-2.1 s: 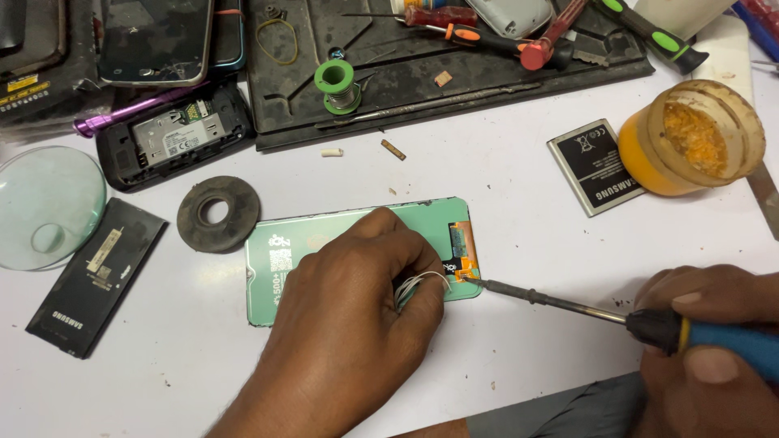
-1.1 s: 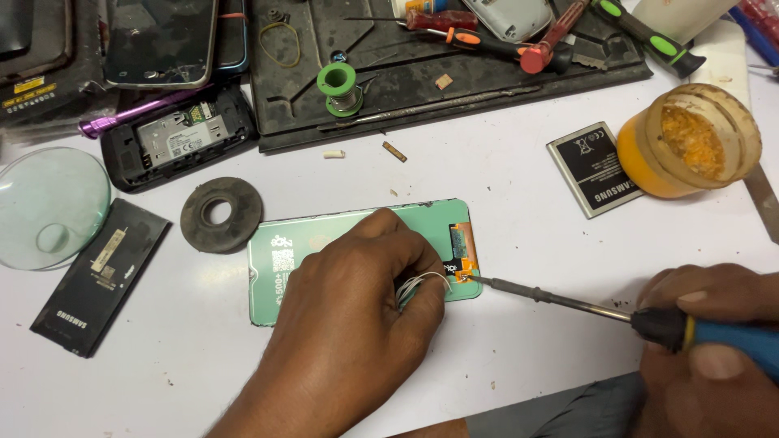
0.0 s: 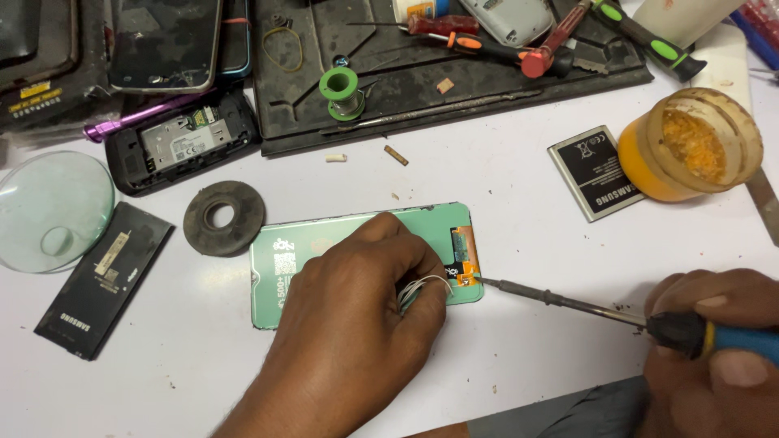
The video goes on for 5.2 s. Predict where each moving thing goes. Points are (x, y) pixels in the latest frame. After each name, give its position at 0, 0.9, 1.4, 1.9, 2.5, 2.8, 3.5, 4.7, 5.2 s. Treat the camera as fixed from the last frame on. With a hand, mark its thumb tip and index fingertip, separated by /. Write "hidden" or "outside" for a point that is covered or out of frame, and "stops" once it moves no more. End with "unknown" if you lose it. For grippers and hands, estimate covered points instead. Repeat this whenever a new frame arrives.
blue and yellow soldering iron: (678, 332) (654, 326) (645, 327) (656, 328) (649, 324) (646, 325) (676, 322) (657, 316) (654, 323)
right hand: (716, 345)/(712, 320) (687, 313)/(686, 281) (677, 351)/(675, 302) (697, 326)/(692, 293) (691, 320)/(687, 290) (684, 333)/(680, 297) (730, 314)/(713, 301) (695, 301)/(688, 282) (690, 297)/(675, 278)

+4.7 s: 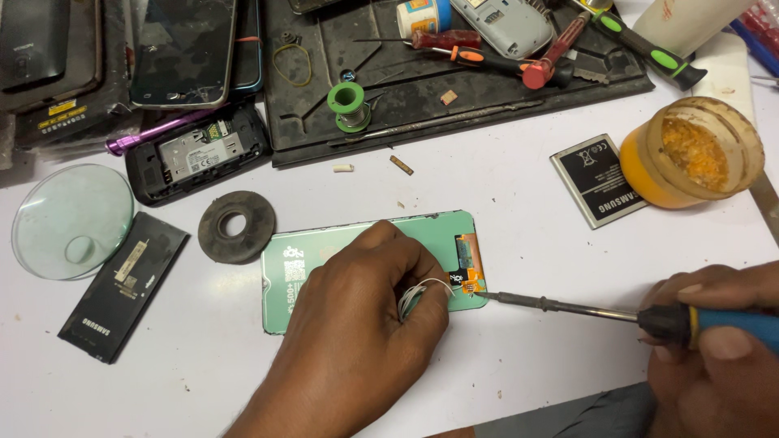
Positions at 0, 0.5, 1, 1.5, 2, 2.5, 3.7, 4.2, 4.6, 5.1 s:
blue and yellow soldering iron: (666, 324) (662, 330) (693, 313) (722, 286) (704, 297) (706, 298) (707, 298) (708, 298) (698, 291) (697, 294)
green-backed phone display panel: (374, 271) (374, 271) (374, 271) (376, 271) (378, 290) stops
left hand: (436, 294)/(429, 297) (436, 294)/(429, 297) (438, 283)/(431, 283) (410, 274)/(406, 234) (445, 322)/(360, 262) (437, 316)/(369, 230) (440, 322)/(368, 243) stops
right hand: (704, 308)/(697, 288) (697, 303)/(681, 285) (755, 306)/(710, 308) outside/(733, 299) outside/(720, 293) (697, 284)/(691, 291) (735, 287)/(702, 286) (743, 289)/(697, 289) (754, 284)/(703, 291) (753, 285)/(704, 289)

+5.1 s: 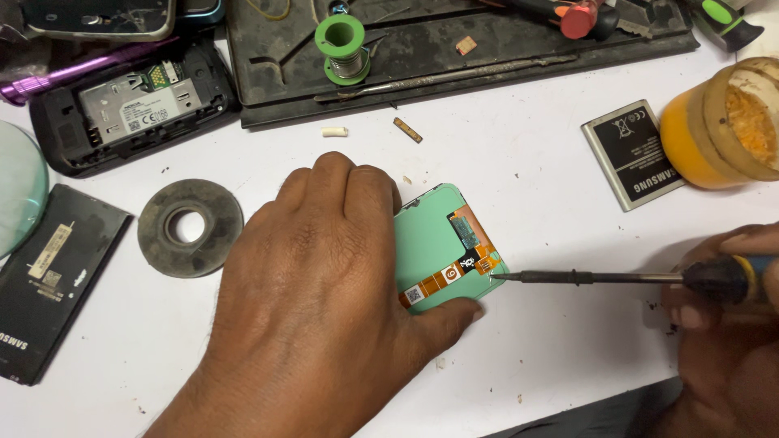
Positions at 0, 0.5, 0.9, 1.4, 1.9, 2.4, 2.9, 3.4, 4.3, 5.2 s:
blue and yellow soldering iron: (716, 279) (717, 282) (721, 279) (717, 282) (728, 279) (713, 287) (728, 276) (739, 275) (735, 288) (727, 250)
left hand: (462, 319)/(372, 233) (462, 319)/(376, 230) (459, 319)/(375, 234) (461, 319)/(377, 230) (463, 318)/(379, 232) (462, 317)/(376, 232) (460, 319)/(377, 234) (445, 285)/(377, 231) (445, 264)/(394, 195) (457, 259)/(377, 190)
right hand: (778, 272)/(723, 274) (770, 273)/(719, 280) (766, 278)/(721, 274) (775, 279)/(720, 280) (756, 278)/(720, 280) (773, 264)/(722, 275) outside/(728, 274) outside/(738, 279) outside/(739, 281) (720, 209)/(689, 198)

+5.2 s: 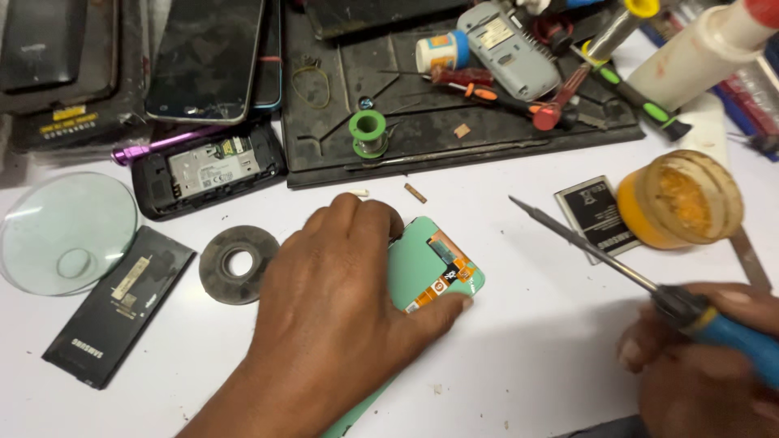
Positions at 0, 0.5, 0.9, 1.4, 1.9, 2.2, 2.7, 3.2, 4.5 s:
blue and yellow soldering iron: (680, 307) (653, 299) (664, 307) (594, 317) (547, 344) (548, 326) (554, 350) (551, 347) (705, 249)
green-backed phone display panel: (385, 322) (375, 304) stops
coiled thin white wire: hidden hidden hidden (357, 215) (357, 215) (357, 215) (357, 215) (357, 215) (352, 193)
left hand: (449, 304)/(386, 245) (373, 236)/(373, 195) (363, 253)/(359, 221) (309, 240)/(287, 216) (308, 258)/(286, 223) (311, 262)/(289, 232) (292, 262)/(275, 238) (325, 284)/(304, 240) (356, 301)/(319, 184)
right hand: (669, 271)/(649, 261) (692, 331)/(693, 290) (677, 347)/(689, 310) (594, 347)/(617, 302) (541, 385)/(592, 348) (533, 358)/(586, 325) (530, 375)/(561, 358) (524, 372)/(555, 355) (686, 266)/(692, 204)

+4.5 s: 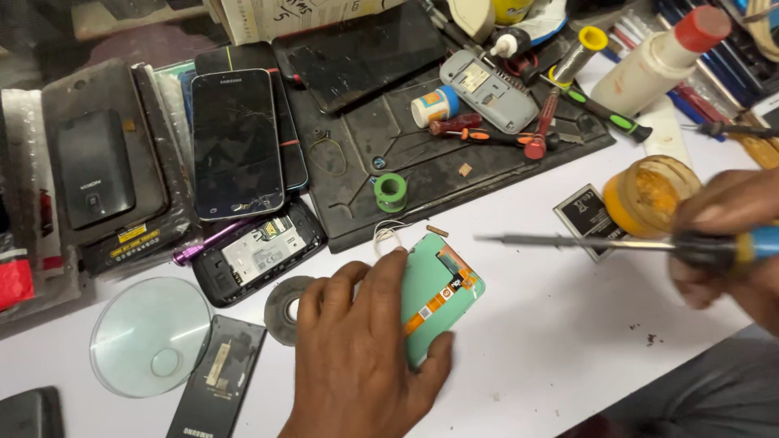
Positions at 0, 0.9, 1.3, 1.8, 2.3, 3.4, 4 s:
blue and yellow soldering iron: (706, 249) (595, 258) (606, 266) (620, 237) (619, 240) (547, 258) (540, 263)
coiled thin white wire: (389, 236) (398, 228) (398, 221) (407, 216) (412, 222) (461, 275) (468, 280)
left hand: (440, 340)/(394, 254) (400, 288)/(402, 236) (405, 284)/(402, 234) (417, 240)/(414, 208) (415, 228)/(410, 221) (462, 289)/(467, 280) (476, 306)/(475, 299)
right hand: (694, 264)/(689, 215) (611, 264)/(605, 238) (625, 271)/(614, 244) (644, 247)/(635, 218) (642, 250)/(632, 219) (511, 311)/(533, 283) (530, 310)/(538, 289)

